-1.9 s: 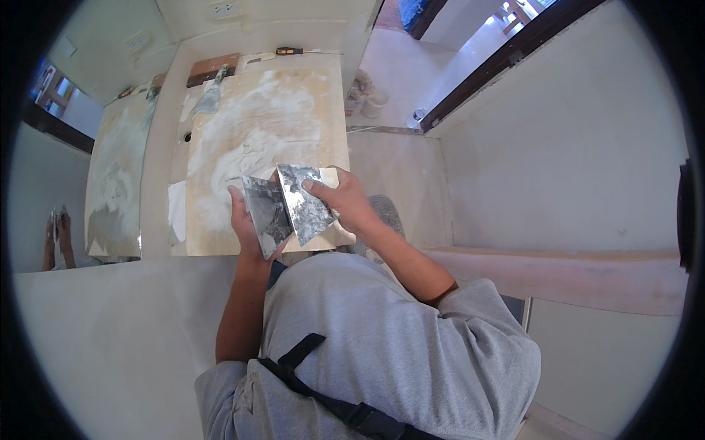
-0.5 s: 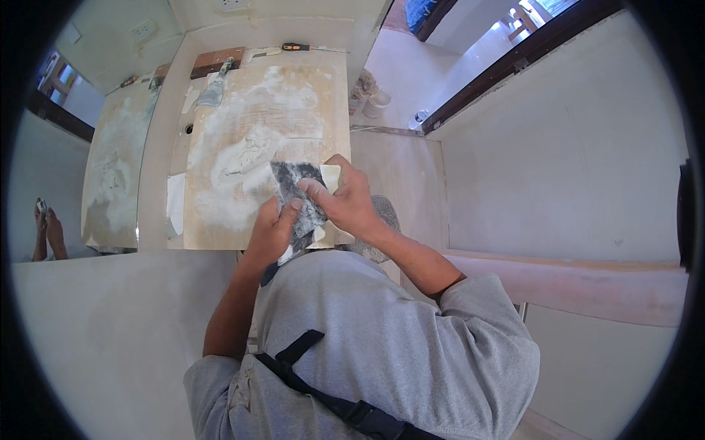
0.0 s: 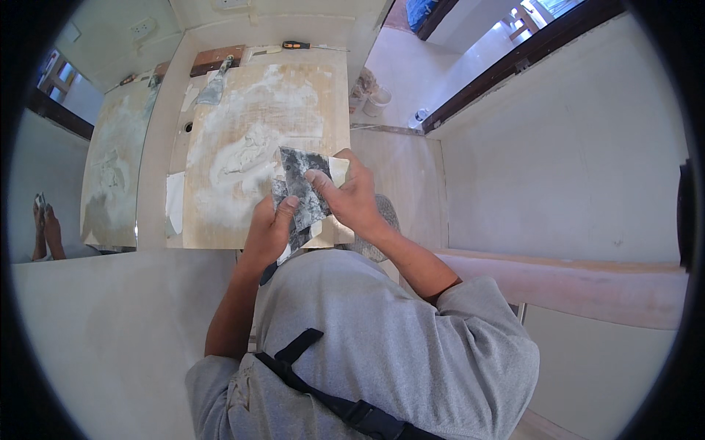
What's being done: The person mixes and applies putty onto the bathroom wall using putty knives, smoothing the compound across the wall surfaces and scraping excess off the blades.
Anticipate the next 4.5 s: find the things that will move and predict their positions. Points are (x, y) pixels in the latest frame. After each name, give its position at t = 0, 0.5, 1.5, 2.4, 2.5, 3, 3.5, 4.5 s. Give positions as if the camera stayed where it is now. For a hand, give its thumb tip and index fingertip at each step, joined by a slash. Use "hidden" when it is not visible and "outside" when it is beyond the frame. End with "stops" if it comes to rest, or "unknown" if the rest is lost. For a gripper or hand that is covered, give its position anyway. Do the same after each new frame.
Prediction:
putty-speckled steel scraper with cream grip: (310, 185) (314, 190) (307, 199) (311, 199) (312, 196) (307, 203) (308, 196) (310, 192)
dark steel scraper with cream grip: (295, 229) (284, 220) (292, 166) (277, 181) (276, 184) (277, 187) stops
left hand: (294, 197)/(299, 195) (237, 174)/(296, 174) (284, 188)/(286, 162) (288, 193)/(287, 173) (285, 193)/(283, 174) (288, 194)/(283, 186) (291, 194)/(287, 185) (294, 190)/(287, 177)
right hand: (309, 177)/(321, 170) (314, 172)/(320, 166) (308, 191)/(313, 180) (312, 184)/(317, 179) (314, 183)/(320, 178) (309, 192)/(316, 182) (309, 187)/(318, 179) (312, 182)/(322, 177)

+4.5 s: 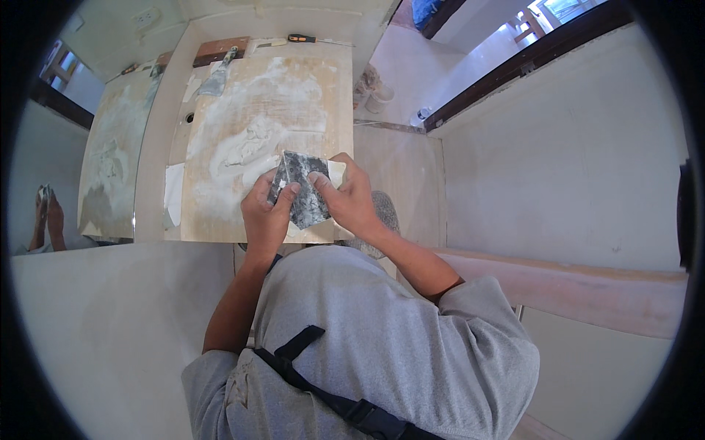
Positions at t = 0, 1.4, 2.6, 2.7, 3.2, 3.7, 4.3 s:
putty-speckled steel scraper with cream grip: (311, 187) (313, 184) (313, 172) (314, 170) (260, 168) (277, 175) (285, 178)
dark steel scraper with cream grip: (279, 184) (290, 207) (315, 221) (316, 219) (332, 182) (331, 195) (320, 195)
left hand: (295, 185)/(288, 172) (266, 163)/(299, 162) (293, 172)/(302, 169) (292, 172)/(299, 171) (250, 179)/(254, 173) (266, 177)/(269, 164) (294, 187)/(294, 170)
right hand: (313, 177)/(323, 172) (318, 175)/(327, 169) (327, 156)/(322, 149) (328, 155)/(327, 146) (351, 182)/(352, 181) (340, 195)/(341, 166) (321, 188)/(322, 181)

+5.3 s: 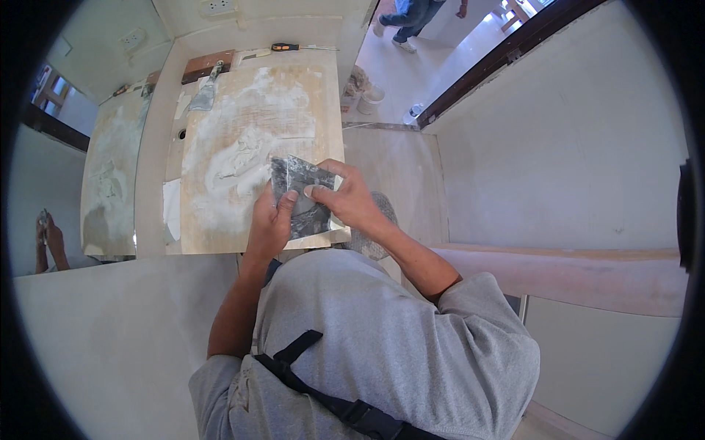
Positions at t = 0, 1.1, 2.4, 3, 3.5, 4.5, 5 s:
putty-speckled steel scraper with cream grip: (282, 183) (279, 194) (276, 189) (284, 195) (279, 191) (276, 219) (275, 216)
dark steel scraper with cream grip: (311, 200) (318, 183) (314, 181) (309, 188) (314, 186) (320, 187) (296, 206)
left hand: (289, 189)/(290, 176) (273, 209)/(276, 189) (267, 197)/(278, 192) (279, 187)/(285, 183) (269, 180)/(276, 172) (242, 176)/(292, 165) (241, 175)/(300, 163)
right hand: (311, 189)/(311, 183) (321, 171)/(327, 159) (313, 167)/(313, 156) (305, 178)/(307, 173) (308, 175)/(311, 171) (319, 171)/(317, 165) (299, 190)/(303, 183)

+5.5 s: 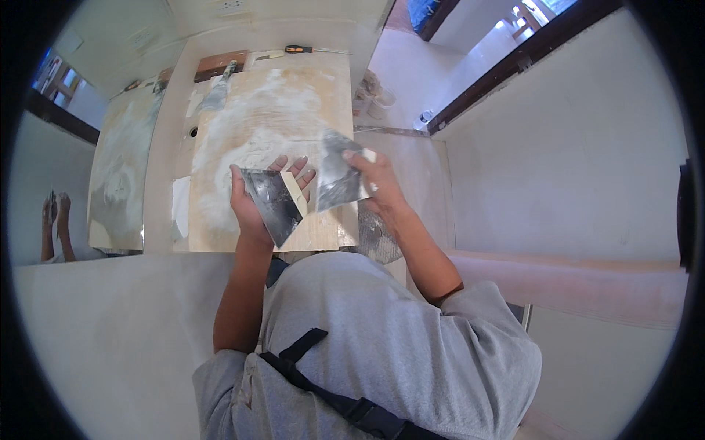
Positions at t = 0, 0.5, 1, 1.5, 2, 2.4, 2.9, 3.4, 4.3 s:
putty-speckled steel scraper with cream grip: (274, 202) (276, 163) (281, 165) (291, 154) (305, 154) (306, 176) (294, 148) (282, 164) (266, 208)
dark steel scraper with cream grip: (344, 173) (318, 213) (316, 220) (316, 220) (316, 220) (316, 220) (316, 220) (316, 220) (317, 212)
left hand: (236, 164)/(288, 158) (250, 144)/(269, 150) (269, 146)/(282, 142) (277, 144)/(291, 142) (254, 137)/(273, 141) (253, 135)/(275, 159) (251, 133)/(267, 135) (257, 138)/(271, 143) (251, 201)/(249, 195)
right hand: (340, 161)/(336, 158) (326, 202)/(335, 181) (285, 194)/(296, 184) (299, 185)/(311, 182) (339, 142)/(327, 148) (327, 138)/(318, 159) (321, 136)/(313, 145) (290, 190)/(301, 174) (330, 208)/(339, 188)

